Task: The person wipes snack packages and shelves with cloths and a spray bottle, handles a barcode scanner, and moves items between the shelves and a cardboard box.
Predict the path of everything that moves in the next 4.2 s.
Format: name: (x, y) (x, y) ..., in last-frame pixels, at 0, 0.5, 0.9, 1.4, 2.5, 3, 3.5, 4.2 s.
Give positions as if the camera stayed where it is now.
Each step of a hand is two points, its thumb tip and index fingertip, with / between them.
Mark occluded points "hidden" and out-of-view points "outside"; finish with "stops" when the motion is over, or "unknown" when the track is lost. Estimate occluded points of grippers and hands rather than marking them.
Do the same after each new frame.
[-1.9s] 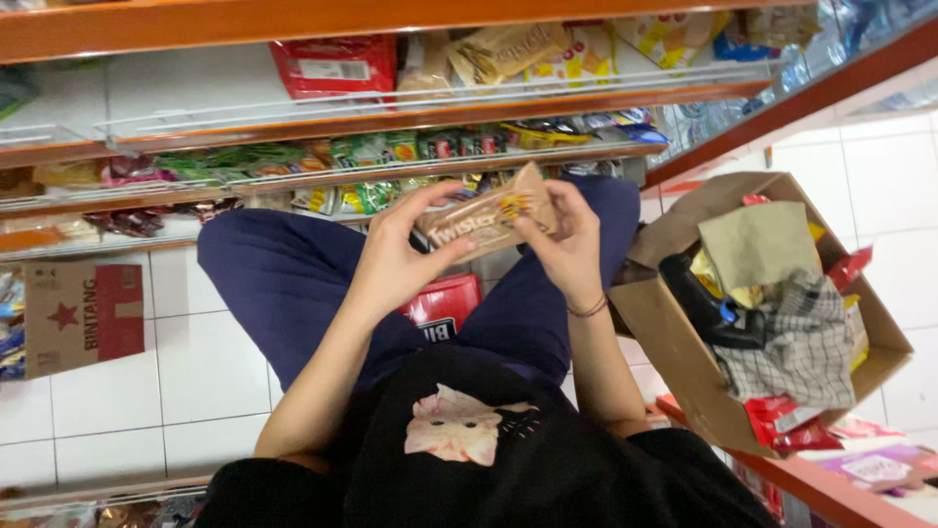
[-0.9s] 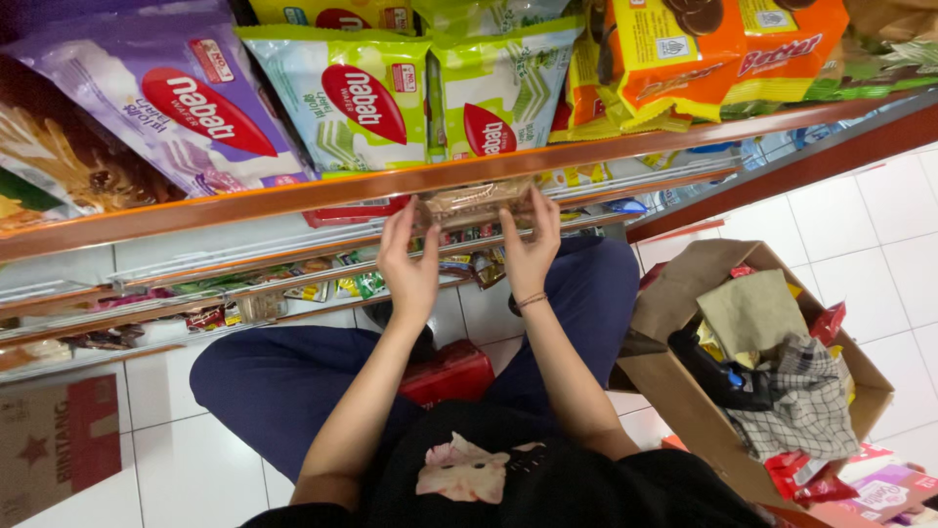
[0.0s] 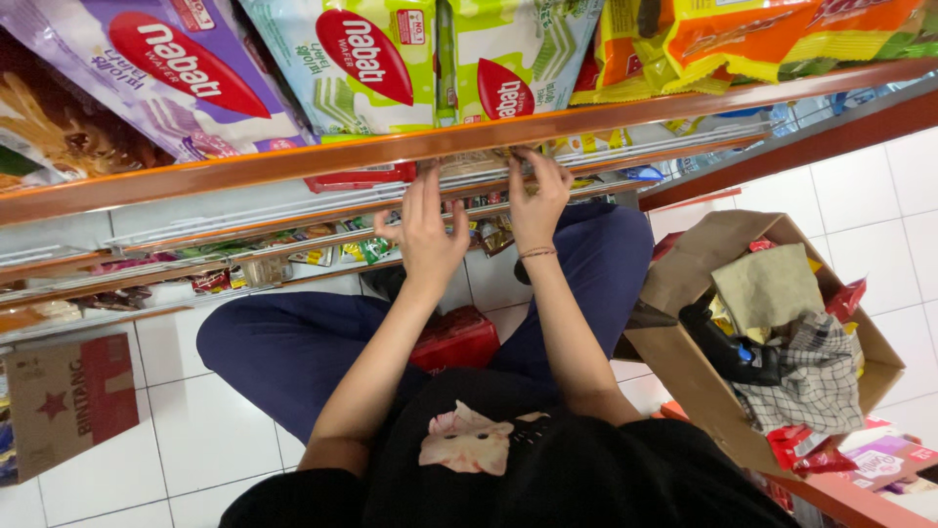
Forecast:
brown Twister snack pack: (473, 166) (471, 158) (498, 219) stops
cardboard box of snacks: (762, 345) (762, 345) (762, 345) (762, 345) (716, 333) (712, 327) (685, 307) (684, 316)
pale green cloth: (767, 289) (767, 289) (767, 289) (767, 289) (727, 309) (692, 283) (659, 258) (658, 266)
checkered cloth: (806, 377) (806, 377) (806, 377) (806, 377) (806, 377) (806, 377) (770, 378) (763, 396)
red Twister snack pack: (846, 301) (846, 301) (846, 301) (846, 301) (846, 301) (846, 301) (789, 300) (790, 304)
yellow Twister vanilla pack: hidden hidden hidden hidden (810, 332) (810, 332) (777, 309) (768, 314)
left hand: (457, 204)/(431, 166) (468, 209)/(441, 171) (500, 238)/(493, 196) (667, 325)/(686, 287) (703, 357)/(720, 349) (651, 283)/(637, 275) (622, 264)/(615, 260) (614, 262)/(602, 260)
right hand: (512, 162)/(519, 153) (509, 162)/(513, 155) (551, 202)/(558, 189) (731, 349)/(752, 342) (796, 407)/(809, 402) (792, 401)/(801, 407) (779, 381)/(770, 390) (765, 391)/(766, 402)

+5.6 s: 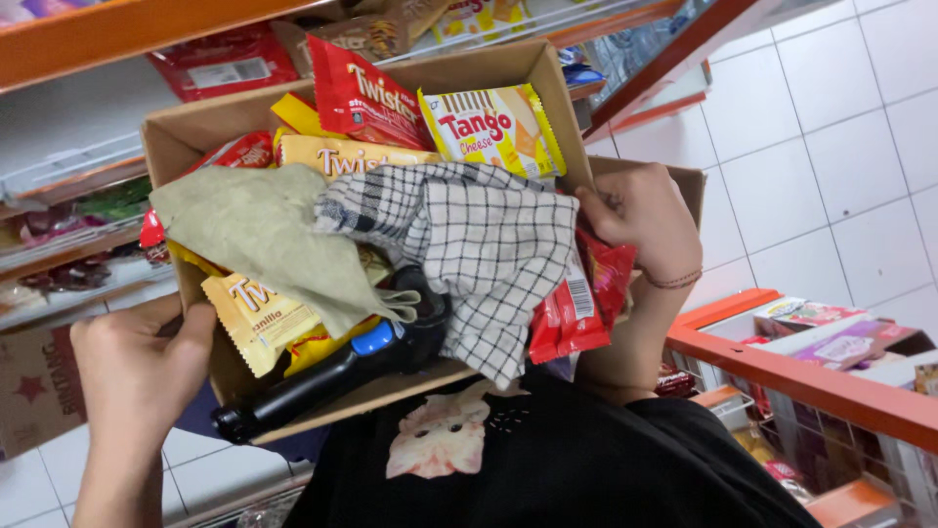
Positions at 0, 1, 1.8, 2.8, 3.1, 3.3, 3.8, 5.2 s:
cardboard box of snacks: (378, 235) (338, 223) (354, 233) (374, 245) (375, 246) (379, 245) (375, 243) (337, 254)
pale green cloth: (271, 238) (242, 236) (297, 296) (310, 292) (310, 289) (311, 285) (314, 303) (314, 303)
checkered cloth: (476, 257) (411, 232) (425, 288) (434, 289) (433, 285) (435, 278) (435, 296) (435, 296)
red Twister snack pack: (362, 97) (300, 107) (345, 187) (359, 192) (361, 192) (365, 188) (360, 187) (139, 159)
yellow Twister vanilla pack: (352, 158) (287, 162) (338, 239) (353, 241) (355, 240) (358, 234) (357, 253) (357, 253)
left hand: (203, 302)/(197, 310) (180, 301)/(181, 322) (245, 326)/(247, 322) (265, 320)/(263, 330) (263, 319)/(263, 317) (268, 315)/(268, 311) (270, 316)/(264, 306) (49, 218)/outside
right hand: (583, 194)/(607, 210) (513, 170)/(532, 186) (498, 216)/(520, 231) (507, 226)/(526, 242) (506, 221)/(525, 237) (506, 218)/(524, 234) (504, 218)/(527, 235) (191, 160)/(198, 151)

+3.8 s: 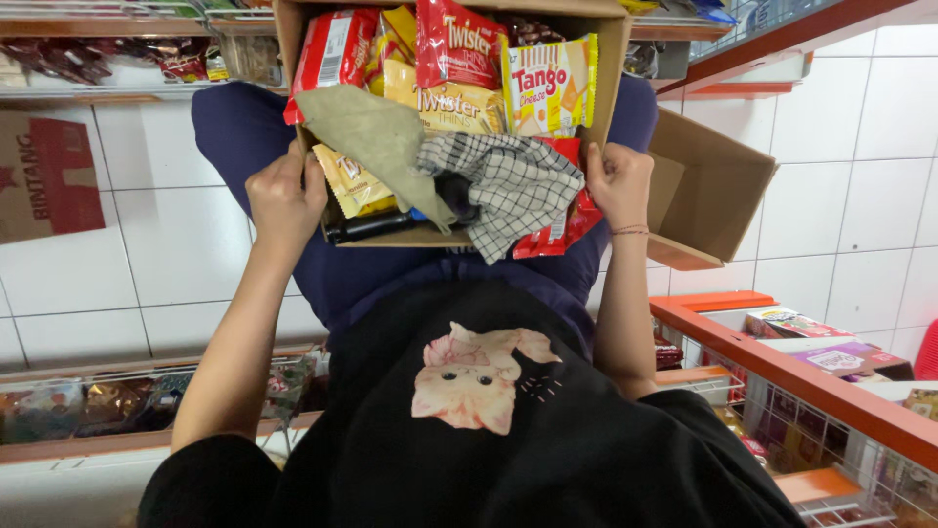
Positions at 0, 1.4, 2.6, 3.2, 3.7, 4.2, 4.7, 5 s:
cardboard box of snacks: (451, 120) (419, 114) (419, 114) (417, 93) (456, 114) (447, 108) (440, 112) (440, 112)
pale green cloth: (369, 142) (369, 142) (369, 142) (369, 142) (369, 142) (369, 142) (369, 142) (375, 168)
checkered cloth: (506, 186) (506, 186) (506, 186) (506, 186) (506, 186) (506, 186) (506, 186) (487, 199)
red Twister snack pack: (460, 45) outside outside hidden hidden hidden hidden hidden
left hand: (311, 158)/(308, 145) outside outside (264, 40)/(222, 5) (299, 62)/(288, 80) (299, 70)/(289, 85) (361, 119)/(334, 65) (376, 209)/(397, 133)
right hand: (591, 147)/(606, 175) outside outside (582, 55)/(620, 74) (603, 110)/(611, 136) (597, 110)/(601, 131) (598, 119)/(609, 148) (513, 180)/(521, 151)

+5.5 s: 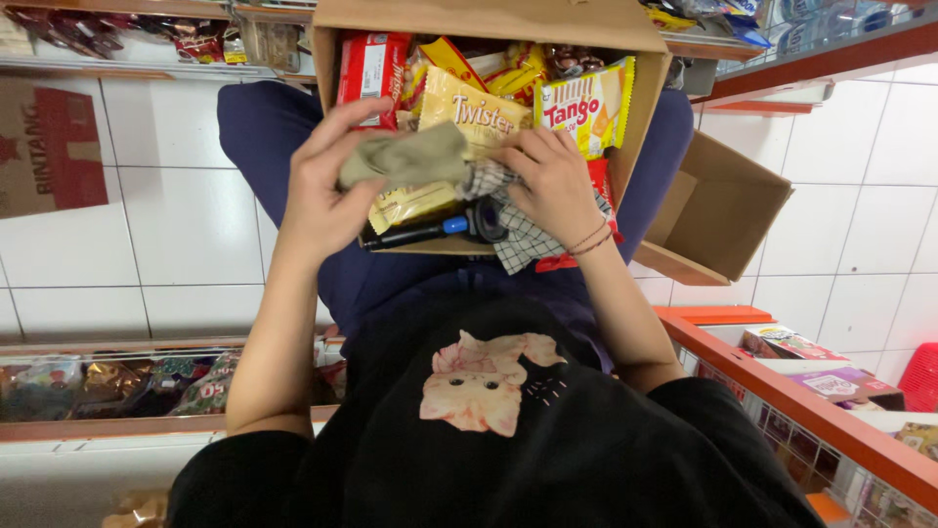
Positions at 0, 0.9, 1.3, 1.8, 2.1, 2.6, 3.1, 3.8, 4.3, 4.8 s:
pale green cloth: (403, 158) (321, 108) (324, 95) (490, 58) (521, 79) (461, 135) (552, 174) (518, 85) (482, 75) (482, 75)
checkered cloth: (516, 220) (536, 218) (536, 218) (536, 218) (536, 218) (536, 218) (536, 218) (536, 218) (541, 184) (558, 150)
yellow Twister vanilla pack: (472, 114) (446, 139) (449, 139) (526, 103) (571, 99) (626, 77) (621, 48) (653, 130) (695, 139) (646, 132)
left hand: (377, 180)/(392, 137) (298, 123)/(307, 79) (328, 126)/(310, 84) (505, 121)/(499, 34) (552, 162)/(570, 67) (414, 144)/(446, 98) (547, 218)/(579, 175) (516, 124)/(530, 51) (541, 248)/(594, 194) (533, 157)/(538, 87)
right hand: (513, 183)/(494, 152) (466, 118)/(482, 98) (450, 164)/(456, 108) (521, 132)/(508, 41) (572, 117)/(535, 43) (732, 70)/outside (655, 80)/(588, 29) (693, 138)/(640, 97) (738, 139)/(693, 102) (674, 136)/(638, 103)

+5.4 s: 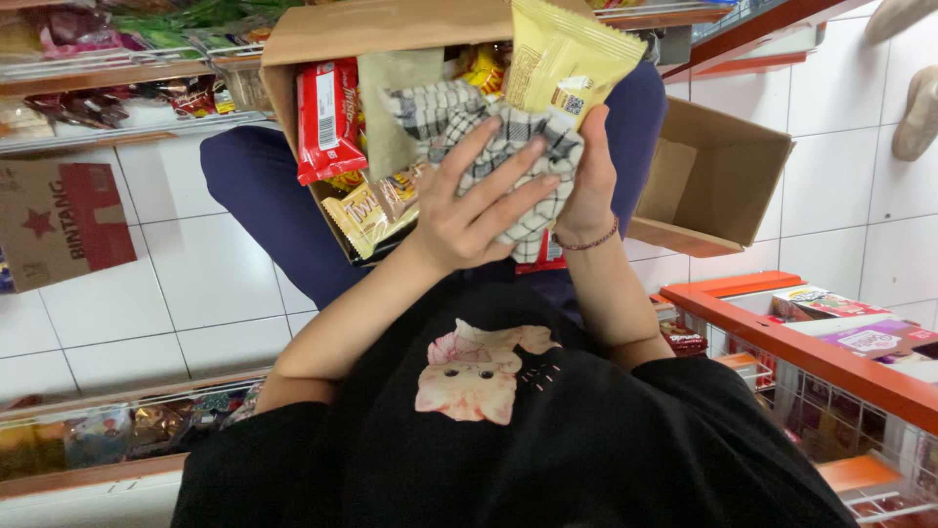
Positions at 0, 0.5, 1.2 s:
checkered cloth: (498, 158) (457, 183) (432, 195)
yellow Twister vanilla pack: (564, 81) (579, 95) (506, 113)
left hand: (530, 195)/(549, 161) (488, 212)/(491, 167) (478, 216)/(522, 189)
right hand: (600, 112)/(537, 91) (618, 121)/(543, 77) (556, 139)/(512, 104)

